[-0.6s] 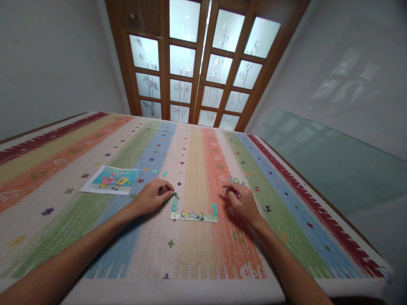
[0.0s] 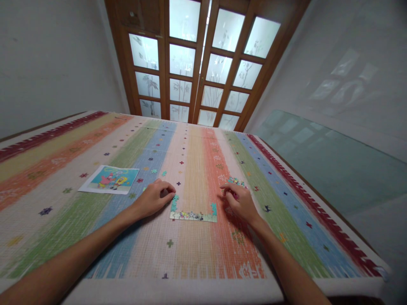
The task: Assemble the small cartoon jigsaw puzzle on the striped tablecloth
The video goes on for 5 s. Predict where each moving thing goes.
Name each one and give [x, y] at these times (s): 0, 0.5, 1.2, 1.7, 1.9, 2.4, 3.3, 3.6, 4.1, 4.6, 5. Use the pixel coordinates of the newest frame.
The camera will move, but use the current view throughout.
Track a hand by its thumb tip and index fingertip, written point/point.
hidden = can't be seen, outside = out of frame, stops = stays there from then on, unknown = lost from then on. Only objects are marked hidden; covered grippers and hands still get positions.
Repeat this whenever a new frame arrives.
teal jigsaw edge piece: [164, 174] [164, 174] [164, 174] [164, 174] [164, 174] [163, 175] [170, 179] [187, 203] [198, 209] [214, 198] [213, 199]
left hand: [173, 194]/[174, 196] [175, 197]/[176, 198] [170, 186]/[172, 187] [163, 177]/[168, 172] [163, 178]/[167, 174] [163, 178]/[162, 178] [168, 180]/[169, 182] [184, 199]/[187, 199] [191, 208]/[195, 209] [176, 210]/[178, 203] [176, 210]/[177, 203]
right hand: [227, 192]/[220, 191] [226, 194]/[219, 193] [226, 194]/[218, 195] [225, 195]/[218, 196] [226, 195]/[218, 196] [226, 196]/[218, 197] [220, 197]/[215, 200] [208, 206]/[205, 206] [200, 214]/[194, 209] [216, 197]/[214, 195] [214, 198]/[211, 197]

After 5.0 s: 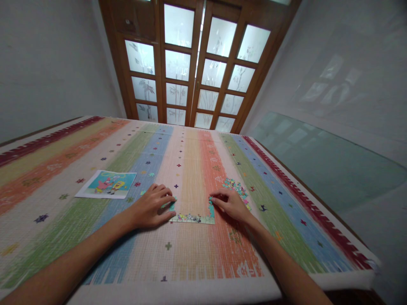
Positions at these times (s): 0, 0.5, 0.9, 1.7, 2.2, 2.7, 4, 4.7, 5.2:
left hand: [174, 213]/[175, 205] [174, 213]/[176, 205] [174, 213]/[176, 206] [172, 220]/[177, 201] [171, 223]/[177, 200] [164, 194]/[166, 190] [155, 187]/[154, 191] [143, 186]/[145, 191] [161, 202]/[167, 197]
right hand: [212, 200]/[209, 199] [212, 200]/[210, 201] [213, 200]/[210, 199] [215, 225]/[205, 200] [214, 225]/[206, 200] [212, 218]/[206, 201] [212, 216]/[207, 204] [212, 208]/[209, 202] [211, 207]/[209, 203]

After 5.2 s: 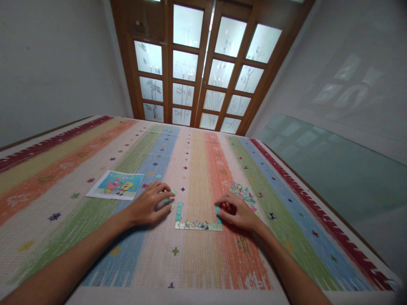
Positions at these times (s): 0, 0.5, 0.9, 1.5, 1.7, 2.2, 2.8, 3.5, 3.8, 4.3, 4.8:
left hand: [168, 206]/[174, 201] [154, 183]/[159, 176] [155, 188]/[157, 187] [152, 189]/[147, 192] [145, 182]/[150, 182] [149, 186]/[155, 185] [156, 196]/[163, 197] [154, 187]/[162, 182] [149, 186]/[154, 189] [150, 188]/[154, 192] [148, 190]/[153, 193]

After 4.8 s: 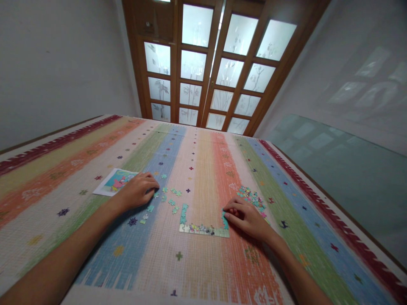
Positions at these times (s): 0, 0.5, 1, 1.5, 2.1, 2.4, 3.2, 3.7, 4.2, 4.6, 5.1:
teal jigsaw edge piece: [151, 208] [151, 208] [151, 208] [151, 208] [151, 208] [151, 208] [152, 206] [185, 208] [202, 232] [211, 220] [222, 205]
left hand: [153, 189]/[158, 193] [143, 190]/[159, 191] [150, 186]/[158, 188] [150, 185]/[158, 186] [151, 186]/[158, 186] [150, 185]/[156, 184] [150, 210]/[150, 206] [181, 210]/[180, 211] [200, 231]/[201, 233] [199, 228]/[199, 231] [183, 209]/[186, 212]
right hand: [226, 214]/[224, 216] [226, 214]/[224, 214] [227, 213]/[223, 210] [228, 212]/[223, 209] [227, 212]/[226, 214] [227, 212]/[226, 214] [228, 211]/[226, 214] [219, 221]/[214, 217] [205, 237]/[202, 234] [214, 220]/[211, 222] [225, 204]/[221, 204]

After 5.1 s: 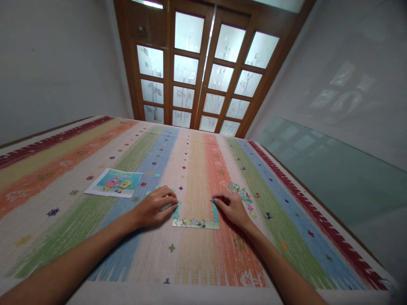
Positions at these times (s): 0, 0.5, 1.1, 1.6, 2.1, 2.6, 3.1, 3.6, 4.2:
light teal jigsaw piece: [157, 196] [157, 196] [157, 196] [157, 196] [157, 196] [157, 196] [158, 196] [159, 195] [175, 198]
left hand: [176, 205]/[178, 208] [156, 181]/[157, 182] [155, 181]/[157, 182] [167, 193]/[171, 191] [152, 185]/[160, 183] [149, 187]/[156, 189] [157, 199]/[156, 197] [159, 196]/[157, 196] [172, 195]/[174, 199]

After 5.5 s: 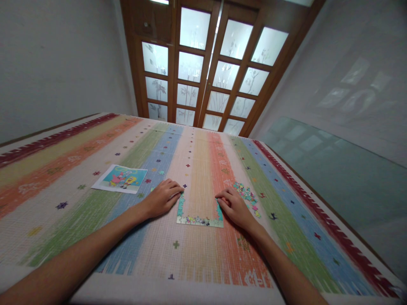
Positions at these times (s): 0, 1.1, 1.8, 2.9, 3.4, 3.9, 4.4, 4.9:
left hand: [179, 195]/[185, 195] [181, 200]/[182, 194] [181, 200]/[183, 196] [182, 202]/[182, 204] stops

